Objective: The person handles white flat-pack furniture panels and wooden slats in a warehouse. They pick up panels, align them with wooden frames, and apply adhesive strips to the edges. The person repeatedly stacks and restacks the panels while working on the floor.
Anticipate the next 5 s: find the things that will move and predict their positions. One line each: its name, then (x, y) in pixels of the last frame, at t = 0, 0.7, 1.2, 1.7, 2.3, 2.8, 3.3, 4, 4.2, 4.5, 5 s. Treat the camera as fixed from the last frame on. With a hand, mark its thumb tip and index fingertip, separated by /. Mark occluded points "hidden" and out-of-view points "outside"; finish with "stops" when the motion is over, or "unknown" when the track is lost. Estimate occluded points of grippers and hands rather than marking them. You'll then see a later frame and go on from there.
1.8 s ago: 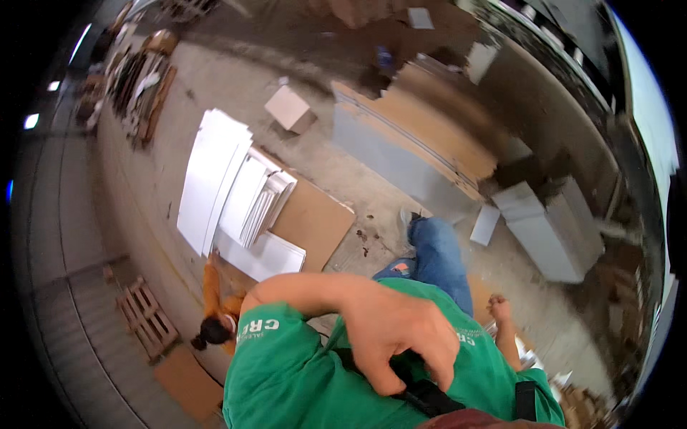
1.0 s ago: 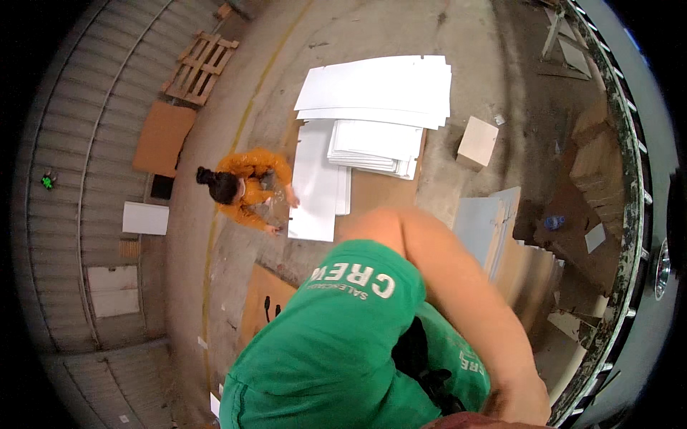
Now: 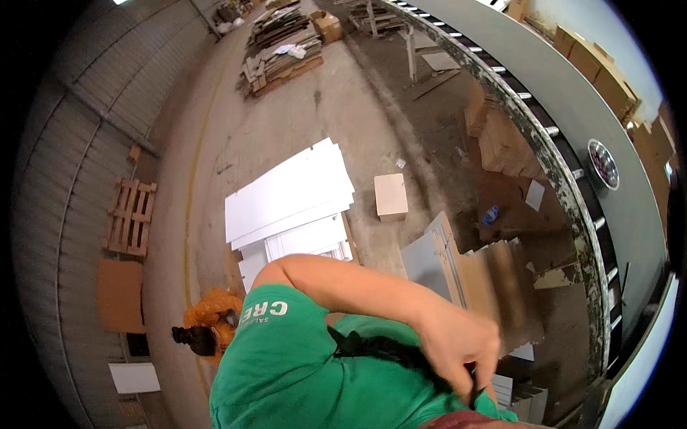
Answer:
thick bundle of white slotted cardboard panels: (432, 268) (432, 268) (432, 268) (432, 268) (432, 268) (442, 302) (439, 302) (441, 303) (435, 302) (428, 306) (429, 306)
left hand: (457, 404)/(473, 396) (366, 293)/(358, 297) (387, 246)/(379, 250) (429, 225)/(428, 227) (434, 227)/(432, 228) (436, 232)/(433, 231) (433, 232)/(433, 230) (439, 239)/(436, 227) (435, 241)/(433, 228) (430, 234)/(430, 227) (439, 232)/(436, 232)
right hand: (441, 347)/(439, 348) (390, 376)/(385, 381) (424, 379)/(420, 382) (448, 319)/(449, 318) (455, 313)/(458, 308) (454, 307)/(457, 303) (449, 302)/(455, 294) (447, 300)/(454, 295) (445, 299)/(451, 295) (439, 301)/(448, 296) (440, 299)/(447, 295)

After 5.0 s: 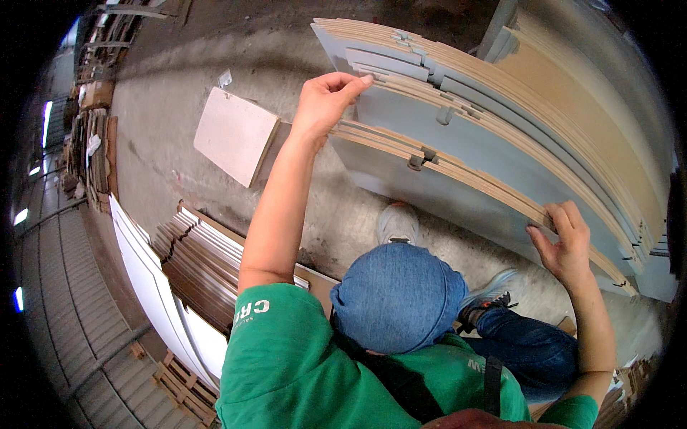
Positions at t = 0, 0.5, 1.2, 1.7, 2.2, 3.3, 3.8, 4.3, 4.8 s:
thick bundle of white slotted cardboard panels: (478, 191) (474, 191) (472, 187) (470, 191) (474, 194) (468, 207) (472, 206) (472, 213) (471, 206)
left hand: (368, 80)/(364, 89) (362, 85)/(364, 87) (355, 97)/(361, 95) (408, 114)/(399, 82) (400, 127)/(390, 97) (352, 112)/(360, 92) (351, 65)/(336, 69) (335, 135)/(320, 144) (335, 34)/(331, 45)
right hand: (536, 232)/(547, 212) (536, 233)/(546, 213) (544, 231)/(550, 208) (540, 241)/(546, 214) (540, 244)/(546, 220) (536, 266)/(540, 248) (535, 269)/(541, 246) (527, 283)/(537, 239) (527, 267)/(535, 219)

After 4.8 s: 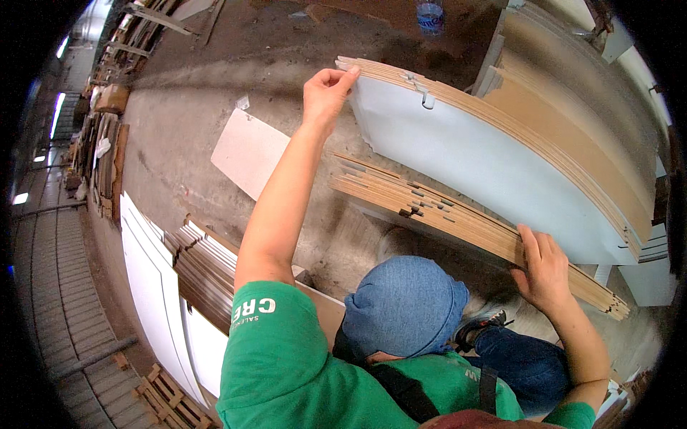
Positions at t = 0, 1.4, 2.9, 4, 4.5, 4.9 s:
thick bundle of white slotted cardboard panels: (467, 227) (468, 220) (502, 245) (538, 272) (528, 266) (530, 274)
left hand: (357, 69)/(352, 78) (337, 59)/(335, 70) (290, 139)/(322, 139) (291, 161)/(330, 153) (282, 163)/(316, 153) (283, 158)/(321, 155)
right hand: (520, 274)/(524, 227) (521, 273)/(523, 230) (512, 276)/(534, 242) (625, 305)/(618, 286) (615, 298)/(612, 280) (617, 303)/(610, 290)

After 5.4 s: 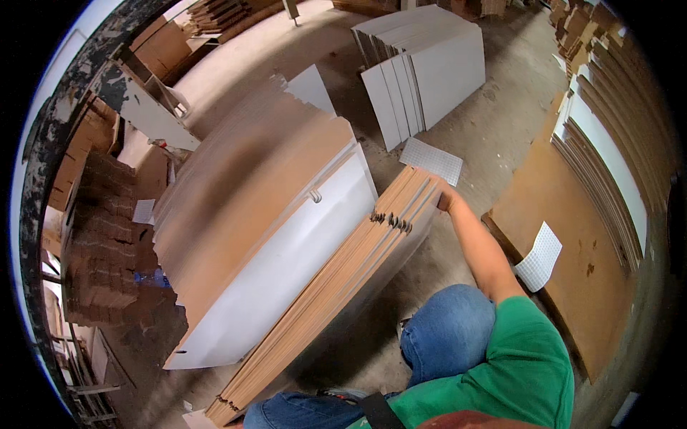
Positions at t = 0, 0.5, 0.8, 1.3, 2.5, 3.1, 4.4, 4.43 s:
thick bundle of white slotted cardboard panels: (327, 295) (337, 299) (334, 292) (336, 299) (274, 258) hidden hidden hidden
right hand: (420, 169)/(410, 173) (431, 159)/(418, 170) (423, 163)/(413, 168) (439, 171)/(427, 177) (477, 178)/(466, 181) unknown

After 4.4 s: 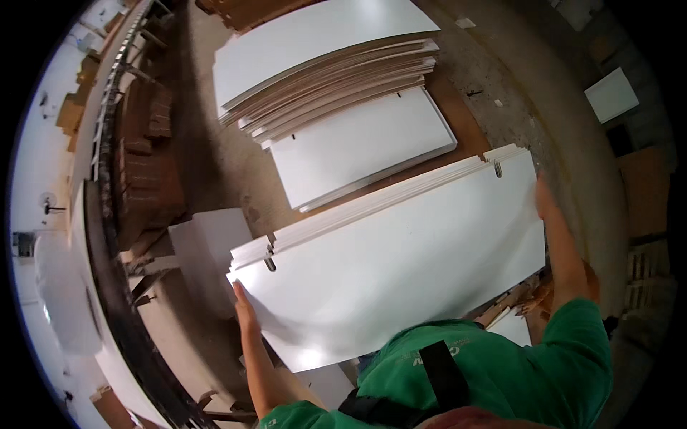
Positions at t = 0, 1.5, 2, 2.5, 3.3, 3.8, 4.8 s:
thick bundle of white slotted cardboard panels: (397, 255) (376, 161) (376, 159) (370, 157) (442, 260) stops
left hand: (234, 283)/(236, 280) (284, 184)/(275, 196) (322, 194)/(332, 203) (319, 187)/(337, 194) (405, 295)/(411, 302) (466, 334)/(477, 318) (433, 405)/(434, 393)
right hand: (541, 172)/(534, 181) (466, 115)/(471, 112) (438, 135)/(446, 141) (452, 142)/(450, 154) (475, 158)/(481, 159) (395, 128)/(406, 125) (330, 373)/(324, 364)

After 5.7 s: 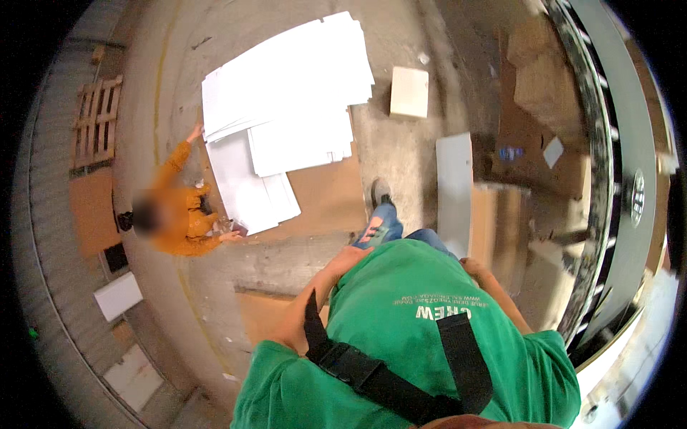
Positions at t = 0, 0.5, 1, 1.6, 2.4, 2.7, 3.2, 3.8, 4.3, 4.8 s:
thin bundle of large white cardboard panels: (288, 77) (288, 77) (288, 77) (294, 82) (291, 80) (287, 87) (289, 85) (316, 63) (368, 97) (445, 165)
left hand: (373, 256)/(367, 264) (347, 167)/(353, 179) (315, 110)/(317, 128) (317, 114)/(315, 129) (316, 127)/(313, 140) (323, 126)/(327, 137) (270, 125)/(284, 128) (273, 110)/(284, 115) (337, 106)/(352, 107) (404, 166)/(413, 174)
right hand: (457, 266)/(459, 265) (432, 102)/(439, 111) (378, 52)/(389, 60) (358, 62)/(362, 67) (351, 41)/(358, 42) (349, 60)/(362, 61) (346, 61)/(357, 56) (364, 47)/(377, 40) (465, 164)/(478, 149) (469, 272)/(483, 265)

